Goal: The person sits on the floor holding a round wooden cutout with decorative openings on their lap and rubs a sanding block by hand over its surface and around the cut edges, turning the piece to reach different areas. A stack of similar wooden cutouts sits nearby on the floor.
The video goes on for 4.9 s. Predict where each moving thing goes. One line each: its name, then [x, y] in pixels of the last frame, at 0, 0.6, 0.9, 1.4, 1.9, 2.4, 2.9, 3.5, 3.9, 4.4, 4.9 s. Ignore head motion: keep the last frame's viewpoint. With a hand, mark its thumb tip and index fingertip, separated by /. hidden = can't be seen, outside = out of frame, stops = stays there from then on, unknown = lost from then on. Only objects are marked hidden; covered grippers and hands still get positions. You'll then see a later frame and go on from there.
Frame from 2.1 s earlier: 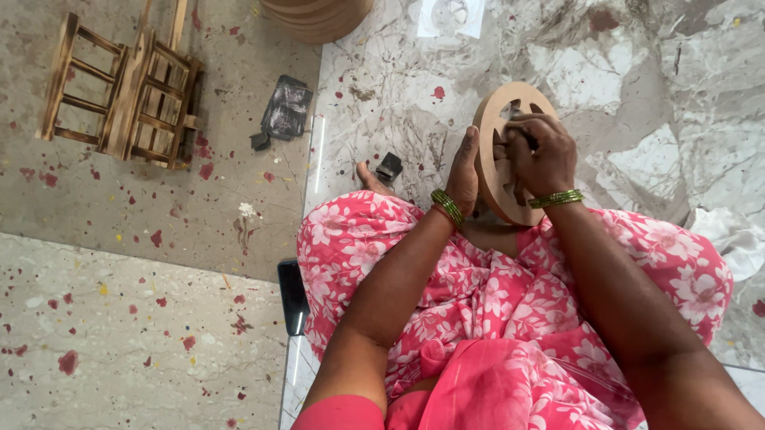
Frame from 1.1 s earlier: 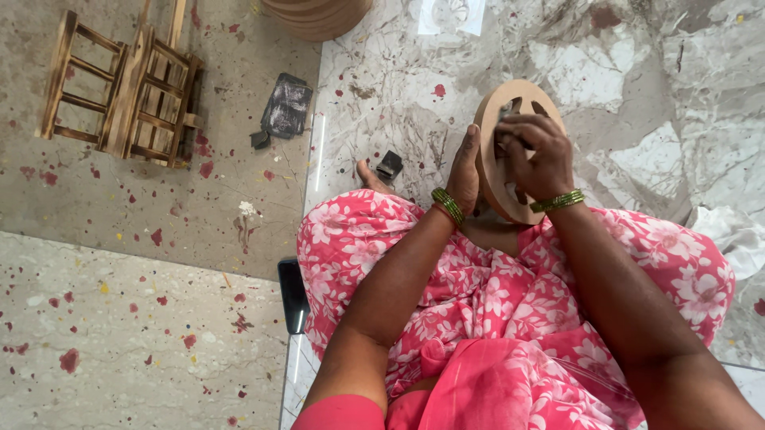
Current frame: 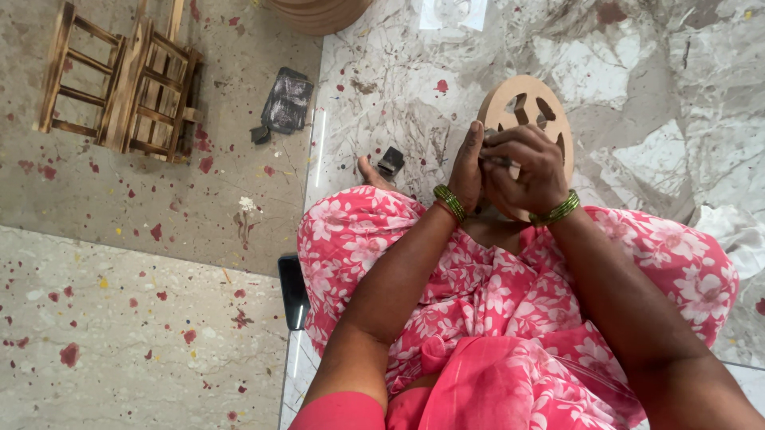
small dark sanding block: [489, 148] [495, 118] [509, 117] [500, 123] [494, 132] [493, 138] [495, 130] [519, 119] [531, 123] [541, 120] [542, 121]
left hand: [472, 123]/[500, 128] [468, 128]/[499, 124] [472, 125]/[493, 114] [473, 126]/[494, 117] [471, 127]/[496, 121] [472, 125]/[499, 121] [472, 125]/[492, 118] [475, 124]/[487, 116] [484, 126]/[507, 124] stops
right hand: [495, 159]/[493, 153] [504, 139]/[498, 130] [513, 130]/[505, 120] [507, 142]/[503, 139] [503, 150]/[498, 150] [497, 156]/[497, 155] [502, 147]/[501, 144] [523, 134]/[525, 130] [534, 141]/[537, 139] [540, 132]/[542, 131] [540, 132]/[544, 130]

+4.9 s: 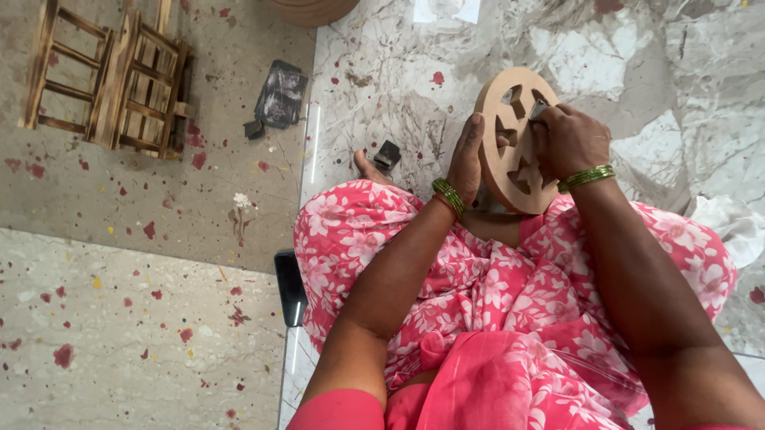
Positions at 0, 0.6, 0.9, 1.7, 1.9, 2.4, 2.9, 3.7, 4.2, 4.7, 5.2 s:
left hand: [476, 118]/[498, 116] [473, 115]/[494, 115] [467, 111]/[487, 109] [464, 107]/[480, 105] [467, 108]/[481, 106] [473, 110]/[484, 110] [475, 111]/[487, 111] [488, 117]/[489, 113] stops
right hand: [537, 124]/[540, 123] [537, 123]/[540, 122] [535, 127]/[536, 120] [531, 137]/[529, 134] [529, 132]/[529, 121] [532, 126]/[530, 121] [531, 124]/[529, 123] [526, 124]/[525, 121] stops

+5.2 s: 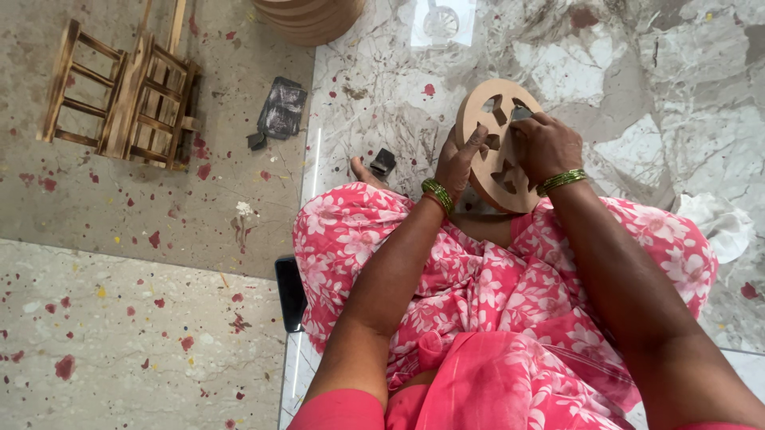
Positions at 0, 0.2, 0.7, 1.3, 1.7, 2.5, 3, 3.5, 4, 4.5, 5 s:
small dark sanding block: [520, 115] [519, 125] [519, 129] [518, 127] [516, 137] [517, 132] [514, 133] [514, 141] [512, 147] stops
right hand: [515, 129]/[514, 127] [515, 140]/[514, 139] [514, 146]/[514, 145] [514, 142]/[514, 142] [516, 149]/[516, 148] [516, 143]/[517, 141] [513, 148]/[516, 143] [515, 158]/[515, 149] [518, 160]/[513, 152] [514, 172]/[514, 164] [515, 170]/[513, 159]

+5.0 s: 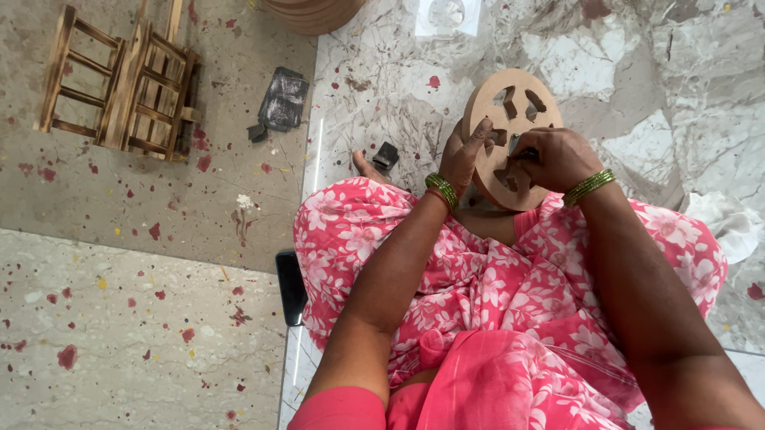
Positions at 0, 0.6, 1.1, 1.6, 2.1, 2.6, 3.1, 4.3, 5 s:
round wooden cutout with decorative openings: [514, 140] [513, 139] [513, 139] [512, 140] [506, 127] [502, 110] [503, 143] [498, 146] [505, 146]
small dark sanding block: [516, 146] [518, 138] [520, 131] [548, 107] [544, 121] [538, 119] [524, 115] [491, 134] [510, 118]
left hand: [488, 122]/[489, 120] [486, 122]/[489, 121] [486, 122]/[489, 121] [485, 129]/[480, 130] [476, 127]/[469, 125] [472, 130]/[445, 114] [465, 115]/[470, 112] [448, 112]/[459, 101] [453, 113]/[467, 103]
right hand: [520, 165]/[518, 154] [518, 155]/[520, 145] [521, 146]/[523, 139] [549, 116]/[547, 108] [540, 130]/[544, 120] [535, 121]/[542, 110] [524, 120]/[531, 111] [496, 154]/[498, 141] [514, 134]/[511, 126]

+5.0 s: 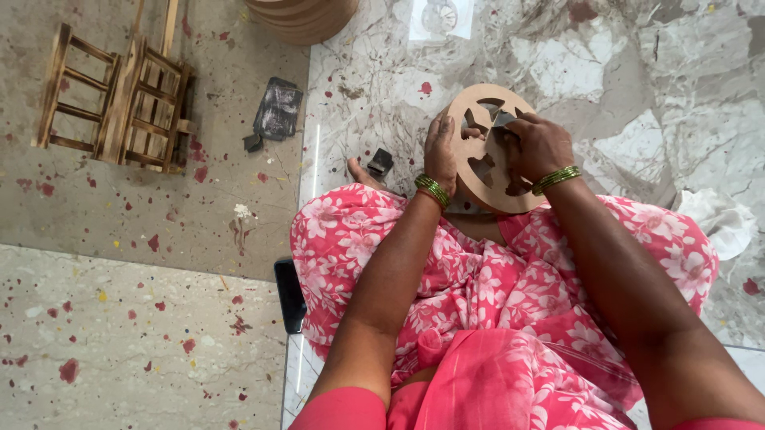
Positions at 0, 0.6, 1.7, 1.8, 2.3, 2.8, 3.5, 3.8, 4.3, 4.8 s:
small dark sanding block: [503, 121] [500, 124] [488, 144] [490, 135] [491, 136] [491, 134] [499, 120] [490, 134] stops
right hand: [508, 136]/[505, 128] [506, 140]/[501, 132] [500, 162]/[497, 153] [501, 151]/[500, 142] [500, 152]/[501, 142] [499, 151]/[501, 142] [506, 144]/[501, 127] [502, 151]/[500, 141] stops

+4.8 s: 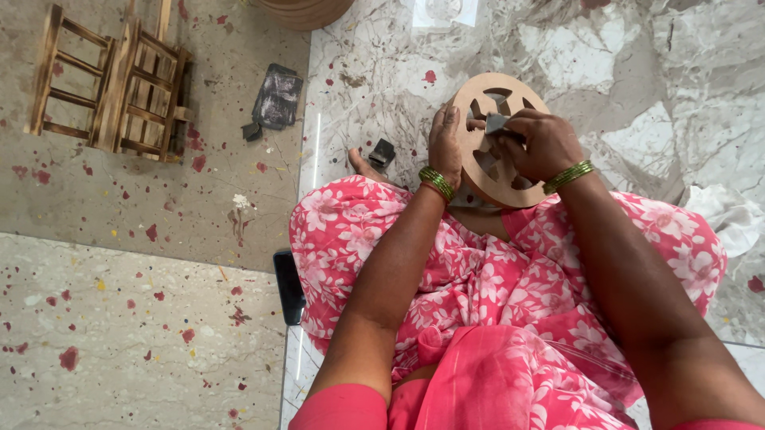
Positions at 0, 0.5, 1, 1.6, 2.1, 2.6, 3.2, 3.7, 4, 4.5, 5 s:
round wooden cutout with decorative openings: [504, 140] [505, 139] [505, 140] [504, 139] [505, 140] [505, 140] [505, 140] [505, 140] [502, 137] [496, 131] [493, 128]
small dark sanding block: [496, 123] [496, 120] [497, 120] [503, 113] [500, 115] [502, 113] [509, 108] [512, 106] [531, 106] [539, 93] [512, 103]
left hand: [452, 105]/[466, 97] [452, 106]/[466, 98] [452, 104]/[467, 100] [453, 106]/[466, 99] [454, 106]/[467, 97] [455, 106]/[467, 98] [455, 105]/[468, 98] [458, 106]/[469, 99] [467, 119]/[459, 108] [466, 140]/[452, 129] [447, 110]/[451, 108]
right hand: [506, 141]/[502, 131] [507, 137]/[505, 130] [502, 138]/[505, 129] [508, 131]/[508, 125] [506, 131]/[507, 128] [506, 130]/[504, 122] [511, 131]/[506, 115] [516, 122]/[513, 112] [533, 113]/[536, 106] [540, 101]/[541, 94] [513, 119]/[514, 112]

